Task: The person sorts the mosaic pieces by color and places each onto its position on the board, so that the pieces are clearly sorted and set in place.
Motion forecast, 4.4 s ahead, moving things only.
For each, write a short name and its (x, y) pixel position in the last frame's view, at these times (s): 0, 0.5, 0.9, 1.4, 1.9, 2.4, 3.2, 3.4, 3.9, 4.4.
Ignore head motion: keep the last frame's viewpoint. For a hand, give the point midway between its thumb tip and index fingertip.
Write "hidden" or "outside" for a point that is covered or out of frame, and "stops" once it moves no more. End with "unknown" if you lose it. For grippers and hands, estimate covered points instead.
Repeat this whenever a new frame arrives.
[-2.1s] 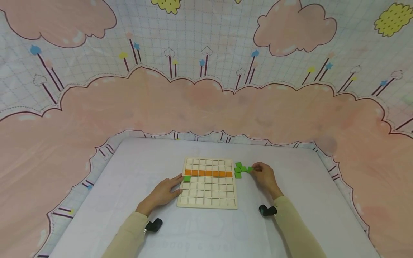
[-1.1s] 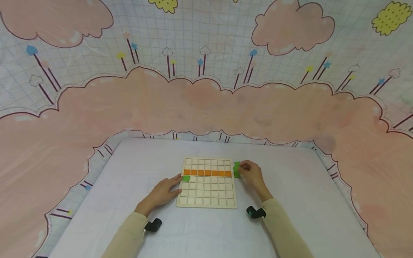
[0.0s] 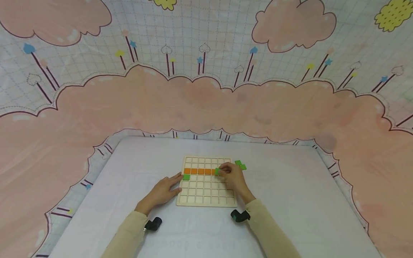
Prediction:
green square mosaic tile: (217, 172) (209, 175) (202, 176) (195, 178) stops
right hand: (215, 170) (206, 173) (199, 175) (194, 175) (191, 175) (190, 176) (192, 175) (195, 174) (202, 173) (213, 172)

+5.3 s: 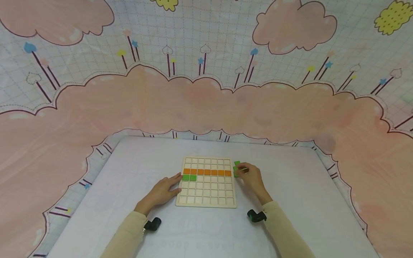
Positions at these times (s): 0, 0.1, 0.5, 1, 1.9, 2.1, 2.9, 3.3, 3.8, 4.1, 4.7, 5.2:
green square mosaic tile: (242, 167) (242, 167) (242, 167) (242, 167) (242, 167) (243, 167) (242, 169) (238, 170) (231, 171) (226, 172) (217, 175) (209, 175)
right hand: (232, 168) (234, 168) (240, 168) (242, 167) (239, 167) (240, 167) (240, 167) (236, 168) (228, 171) (224, 171) (215, 173) (207, 174)

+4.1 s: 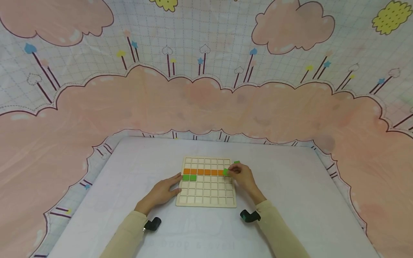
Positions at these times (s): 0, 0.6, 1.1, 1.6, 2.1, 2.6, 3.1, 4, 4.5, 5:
green square mosaic tile: (226, 172) (216, 175) (208, 175) (203, 176) (200, 177) stops
right hand: (224, 171) (215, 173) (207, 174) (200, 174) (197, 175) (197, 176) (198, 176) (204, 170) (214, 167) (226, 165)

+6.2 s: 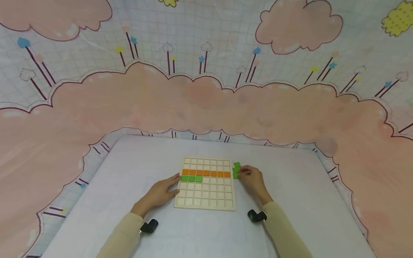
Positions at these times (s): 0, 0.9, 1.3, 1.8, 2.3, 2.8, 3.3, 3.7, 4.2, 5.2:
green square mosaic tile: (236, 176) (235, 175) (236, 175) (236, 176) (237, 176) (234, 175) (227, 174) (218, 175) (209, 178) (206, 179)
right hand: (234, 172) (233, 174) (232, 174) (232, 175) (234, 175) (232, 173) (224, 172) (215, 173) (207, 176) (203, 177)

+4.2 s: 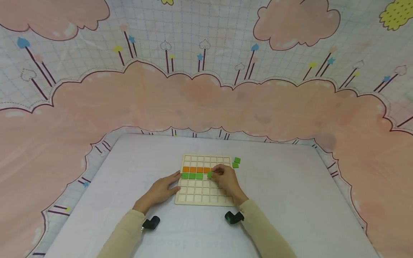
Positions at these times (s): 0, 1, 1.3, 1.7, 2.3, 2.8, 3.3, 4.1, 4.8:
right hand: (207, 173) (203, 175) (205, 175) (204, 173) (210, 172) (220, 169) (229, 166) stops

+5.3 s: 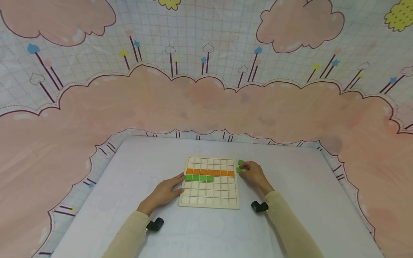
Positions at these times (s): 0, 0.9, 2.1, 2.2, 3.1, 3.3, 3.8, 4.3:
green square mosaic tile: (239, 170) (240, 172) (232, 174) (231, 174) (220, 178) (219, 178) stops
right hand: (236, 170) (236, 171) (229, 172) (228, 172) (218, 177) (216, 176) stops

